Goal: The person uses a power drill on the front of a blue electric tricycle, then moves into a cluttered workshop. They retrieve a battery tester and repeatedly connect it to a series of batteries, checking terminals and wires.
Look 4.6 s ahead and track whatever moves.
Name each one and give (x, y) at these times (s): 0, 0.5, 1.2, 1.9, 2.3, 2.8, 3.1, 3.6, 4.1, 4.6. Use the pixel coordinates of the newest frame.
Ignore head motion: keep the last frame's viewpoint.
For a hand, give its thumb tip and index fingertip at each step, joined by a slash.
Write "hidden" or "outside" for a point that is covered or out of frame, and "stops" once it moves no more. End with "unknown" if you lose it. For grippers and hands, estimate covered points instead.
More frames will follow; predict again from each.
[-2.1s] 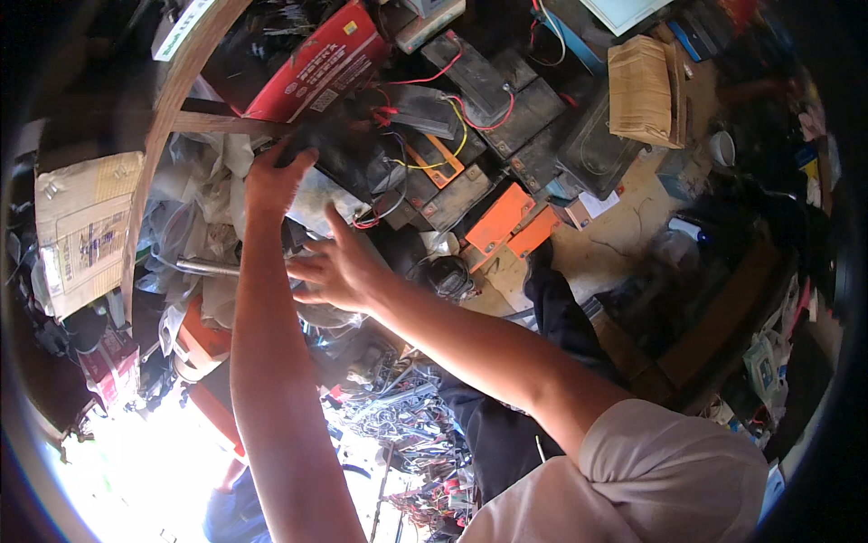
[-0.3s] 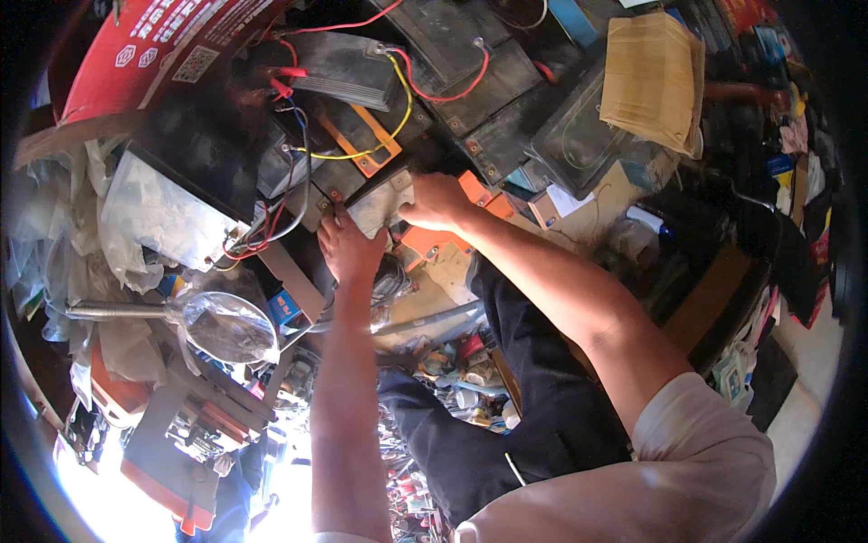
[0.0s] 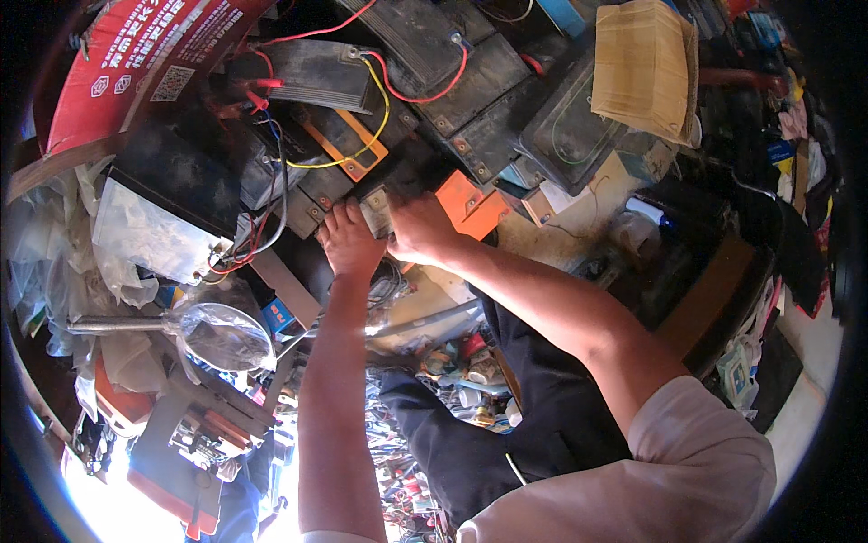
dusty grey-topped battery: (381, 206) (386, 203) (439, 316) (500, 223) (503, 215) stops
left hand: (380, 233)/(348, 196) (378, 237)/(352, 201) (424, 371)/(386, 330) (483, 264)/(457, 232) (472, 265)/(449, 239) (473, 267)/(461, 250) (471, 271)/(461, 253) (345, 134)/(334, 119) (333, 101)/(323, 77) (325, 105)/(320, 82)
right hand: (398, 237)/(393, 196) (401, 199)/(395, 175) (442, 322)/(405, 338) (504, 233)/(485, 234) (420, 210)/(434, 187) (357, 180)/(382, 142) (357, 177)/(386, 140) (371, 132)/(368, 124) (363, 134)/(356, 116) (368, 174)/(374, 150)

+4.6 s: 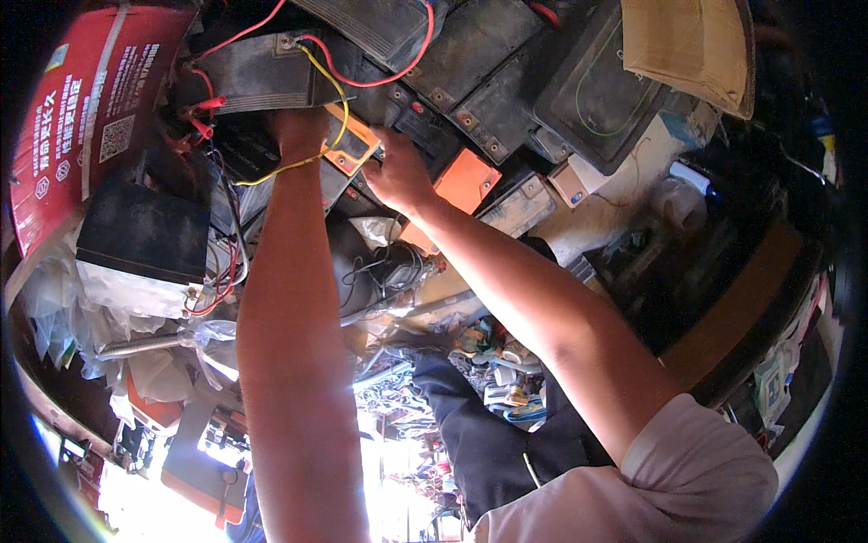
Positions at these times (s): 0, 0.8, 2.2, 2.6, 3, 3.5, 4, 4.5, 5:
black battery with orange-rimmed top: (345, 140) (337, 139) (329, 142) (329, 143) (329, 142) (344, 140) (321, 127) (345, 126) (365, 149)
left hand: (314, 90)/(304, 67) (307, 89)/(293, 61) (295, 108)/(283, 78) (291, 105)/(275, 83) (289, 107)/(269, 82) (327, 115)/(312, 97) (375, 168)/(352, 140) (378, 166)/(379, 148) (376, 144)/(380, 122)
right hand: (368, 161)/(372, 132) (357, 150)/(384, 147) (360, 137)/(376, 137) (360, 137)/(375, 142) (361, 138)/(369, 140) (348, 127)/(367, 93) (337, 101)/(355, 75) (380, 142)/(381, 117) (314, 141)/(302, 131)

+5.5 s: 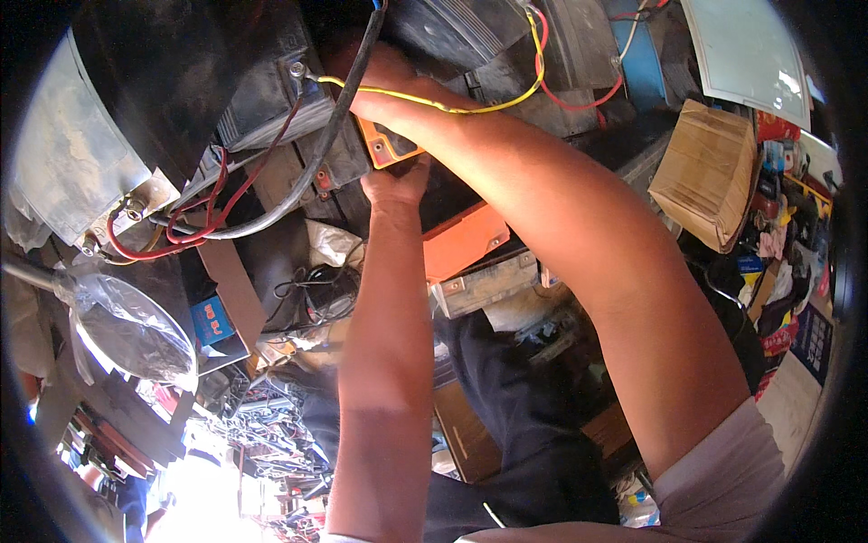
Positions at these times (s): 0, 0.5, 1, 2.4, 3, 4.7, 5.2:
black battery with orange-rimmed top: (387, 133) (386, 129) (387, 133) (377, 99) (382, 72) (372, 91) (368, 94)
large black battery with red wires: (580, 43) (580, 43) (580, 43) (580, 43) (557, 11) (562, 56) (562, 56)
left hand: (364, 143)/(383, 120) (366, 150)/(380, 127) (370, 152)/(390, 130) (402, 153)/(380, 102) (462, 68)/(433, 55) (421, 106)/(418, 74) (382, 162)/(375, 104)
right hand: (326, 90)/(330, 87) (323, 74)/(329, 69) (328, 74)/(328, 65) (476, 126)/(506, 115) (527, 83)/(579, 46) (420, 145)/(433, 129) (409, 163)/(411, 154)

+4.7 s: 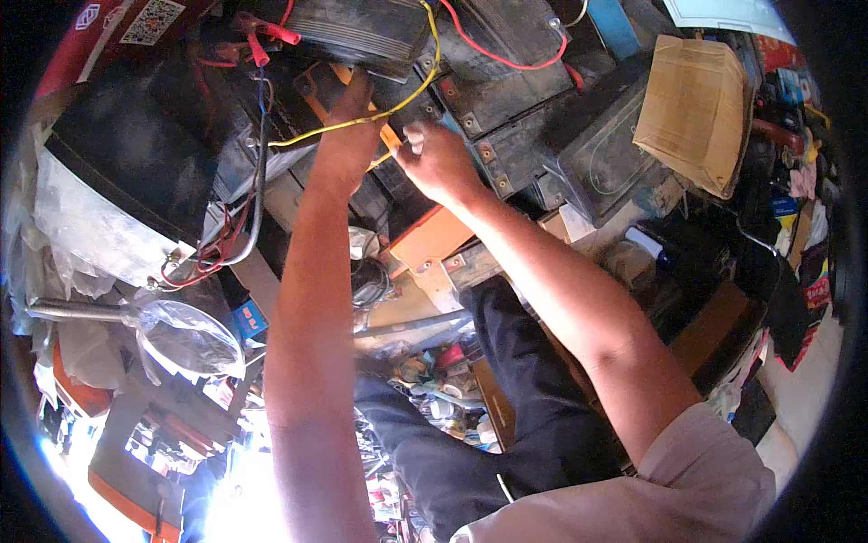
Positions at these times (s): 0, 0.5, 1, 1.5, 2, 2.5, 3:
black battery with orange-rimmed top: (342, 111) (346, 109) (334, 115) (338, 117) (355, 118) (365, 141) (386, 127)
left hand: (383, 114)/(376, 85) (373, 165)/(351, 119) (363, 162)/(358, 92) (362, 163)/(372, 108) (370, 161)/(371, 105) (356, 224)/(348, 183) (358, 461)/(342, 444)
right hand: (396, 145)/(407, 127) (397, 160)/(401, 150) (383, 153)/(372, 148) (397, 139)/(380, 138) (402, 151)/(384, 152) (366, 183)/(412, 150) (382, 174)/(432, 135)

